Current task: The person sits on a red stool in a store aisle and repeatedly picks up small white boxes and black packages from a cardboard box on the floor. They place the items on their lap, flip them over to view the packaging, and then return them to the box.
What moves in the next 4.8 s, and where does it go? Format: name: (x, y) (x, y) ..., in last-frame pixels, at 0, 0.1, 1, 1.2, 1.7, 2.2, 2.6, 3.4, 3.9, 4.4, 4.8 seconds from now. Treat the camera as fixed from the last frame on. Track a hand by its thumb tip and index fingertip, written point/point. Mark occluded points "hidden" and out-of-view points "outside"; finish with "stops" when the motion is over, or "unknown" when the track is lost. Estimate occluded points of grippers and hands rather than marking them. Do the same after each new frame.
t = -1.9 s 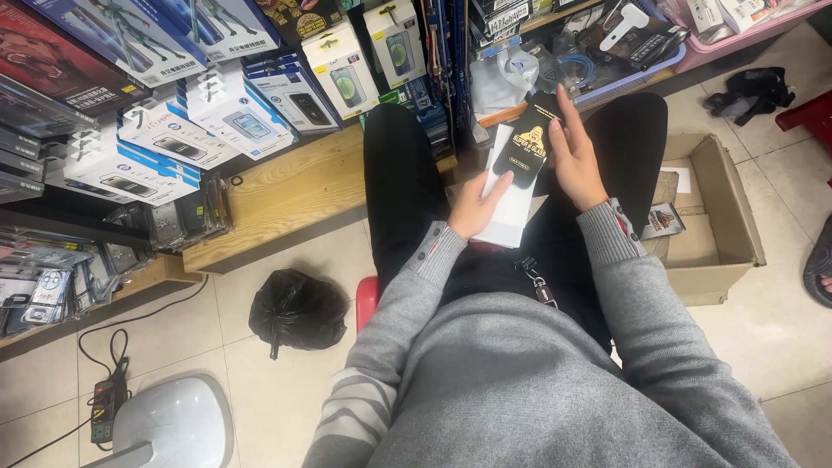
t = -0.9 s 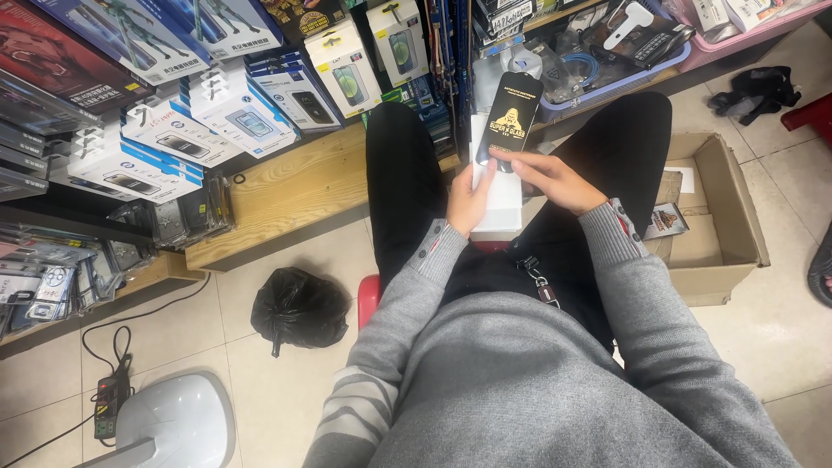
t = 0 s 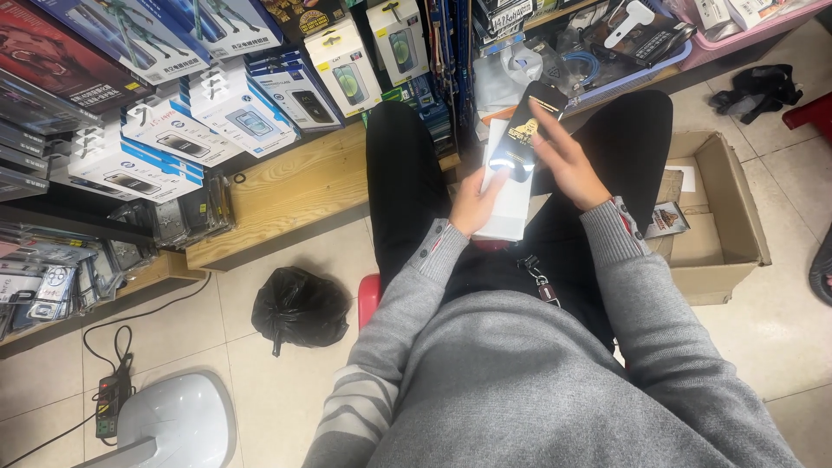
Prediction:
black screen protector with gold logo: (526, 130) (522, 129) (536, 143) (531, 142) (524, 134) (533, 139) (519, 127) (532, 135) (503, 123) (499, 118) (531, 135)
left hand: (506, 170)/(509, 175) (505, 167)/(507, 169) (515, 179)/(517, 184) (512, 177)/(515, 183) (505, 167)/(509, 182) (516, 172)/(514, 189) (504, 163)/(506, 178) (510, 173)/(512, 182) (492, 157)/(496, 170) (489, 156)/(495, 165) (508, 173)/(511, 174)
right hand: (535, 134)/(532, 101) (519, 147)/(509, 118) (566, 115)/(557, 89) (544, 131)/(545, 94) (508, 165)/(489, 160) (564, 112)/(564, 81) (508, 159)/(499, 127) (566, 114)/(565, 84) (507, 166)/(496, 137) (520, 155)/(502, 163) (572, 112)/(562, 86)

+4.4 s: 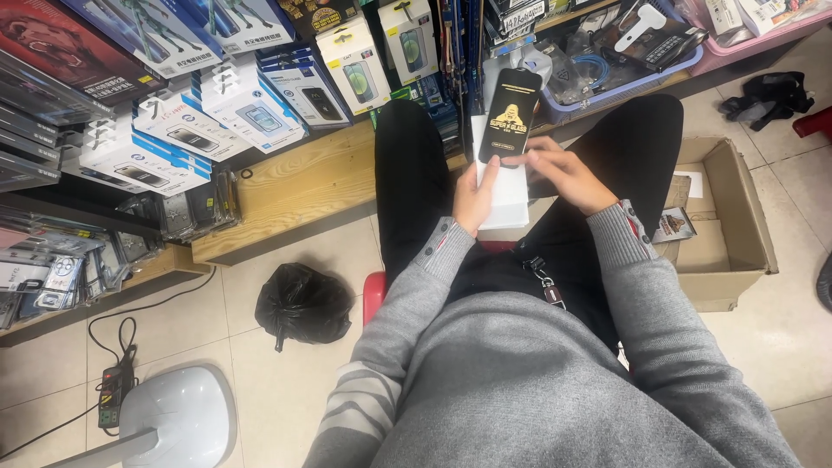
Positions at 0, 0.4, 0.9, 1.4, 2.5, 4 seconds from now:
black screen protector with gold logo: (510, 118) (541, 136) (517, 125) (537, 133) (536, 132) (512, 122)
white paper sleeve: (503, 185) (520, 197) (506, 190) (517, 196) (515, 198) (506, 187)
stack of white paper sleeves: (487, 174) (504, 181) (492, 177) (502, 180) (499, 181) (490, 176)
left hand: (499, 156)/(504, 165) (517, 173)/(520, 175) (504, 160)/(508, 175) (519, 166)/(521, 180) (516, 169)/(517, 182) (502, 161)/(506, 170)
right hand: (530, 155)/(511, 163) (583, 114)/(574, 88) (512, 168)/(498, 144) (558, 126)/(537, 112) (528, 154)/(506, 155) (523, 159)/(506, 166)

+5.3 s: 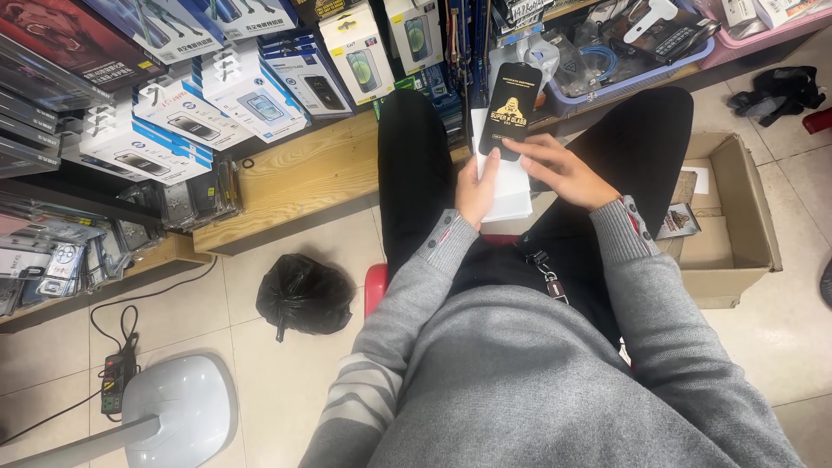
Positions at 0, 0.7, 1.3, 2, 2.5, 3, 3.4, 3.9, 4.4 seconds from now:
black screen protector with gold logo: (510, 112) (547, 130) (527, 118) (548, 134) (543, 128) (539, 122) (546, 127) (546, 128) (519, 117)
white paper sleeve: (504, 177) (524, 191) (513, 186) (523, 195) (520, 191) (517, 189) (521, 191) (522, 192) (509, 182)
stack of white paper sleeves: (489, 168) (507, 175) (498, 172) (507, 178) (504, 176) (502, 174) (506, 175) (505, 175) (495, 170)
left hand: (499, 148)/(504, 158) (522, 167)/(525, 167) (513, 154)/(516, 168) (530, 165)/(529, 179) (526, 161)/(524, 177) (519, 160)/(521, 173) (522, 163)/(523, 172) (521, 168)/(521, 169) (507, 154)/(511, 165)
right hand: (521, 162)/(506, 144) (596, 106)/(583, 81) (525, 150)/(505, 136) (585, 105)/(566, 84) (538, 134)/(532, 102) (520, 162)/(500, 154) (558, 124)/(532, 121) (574, 113)/(576, 78) (524, 156)/(509, 151)

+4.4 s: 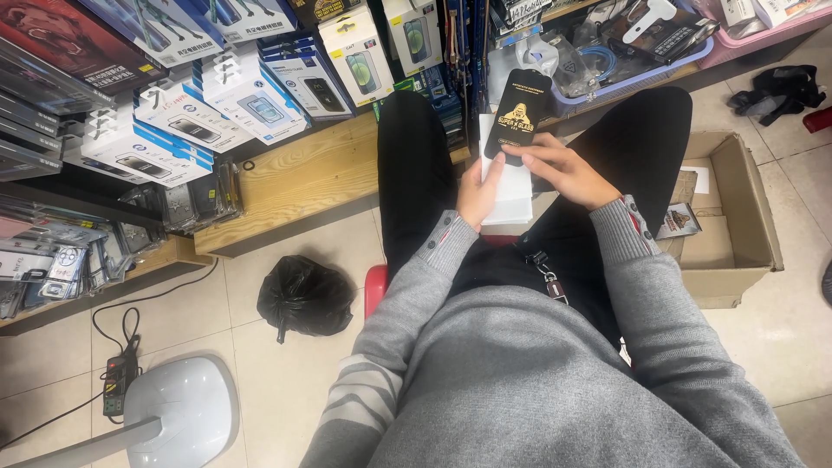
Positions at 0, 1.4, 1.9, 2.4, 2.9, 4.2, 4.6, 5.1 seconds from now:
black screen protector with gold logo: (517, 117) (541, 145) (578, 109) (563, 113) (549, 127) (524, 146) hidden hidden
white paper sleeve: (508, 182) (529, 196) (523, 203) (525, 203) (523, 208) (519, 207) (517, 201) (530, 182)
left hand: (506, 154)/(510, 165) (513, 148)/(514, 148) (523, 162)/(519, 161) (523, 161)/(517, 161) (528, 163)/(523, 166) (520, 159)/(518, 164) (515, 156)/(513, 160) (523, 158)/(517, 157)
right hand: (523, 157)/(508, 151) (541, 135)/(539, 122) (586, 104)/(591, 100) (573, 115)/(576, 104) (552, 121)/(552, 116) (538, 146)/(532, 129) (532, 152)/(523, 153) (539, 138)/(539, 137)

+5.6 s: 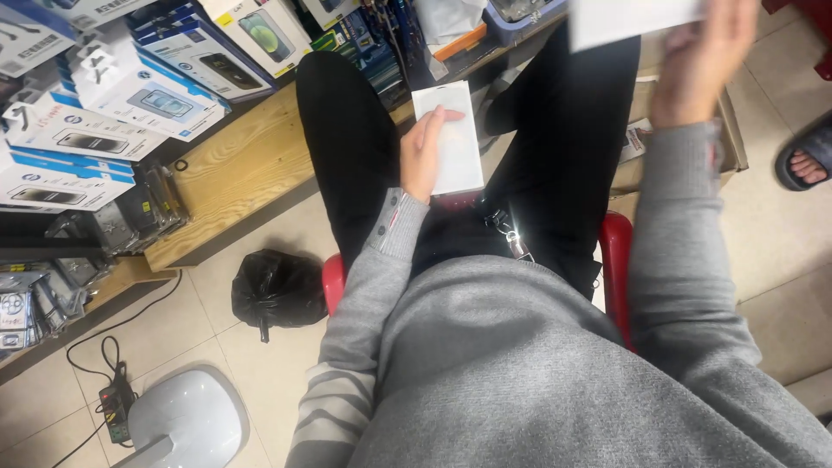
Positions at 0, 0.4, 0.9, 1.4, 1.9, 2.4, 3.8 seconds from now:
white paper sleeve: (634, 16) (672, 129) (629, 161) hidden hidden hidden hidden
stack of white paper sleeves: (449, 138) (450, 140) (458, 136) (458, 137) (458, 138) (445, 150) (458, 158)
white paper sleeve: (451, 137) (452, 139) (461, 135) (460, 136) (462, 136) (467, 128) (477, 124)
left hand: (443, 112)/(462, 120) (449, 116)/(461, 123) (453, 109)/(469, 116) (454, 123)/(469, 111) (460, 126)/(461, 108) (465, 120)/(450, 89) (475, 132)/(474, 124)
right hand: outside (691, 142)/(701, 151) (621, 172)/(627, 173) (636, 115)/(631, 117) (529, 30)/(529, 39) (483, 71)/(484, 60) (504, 53)/(519, 78)

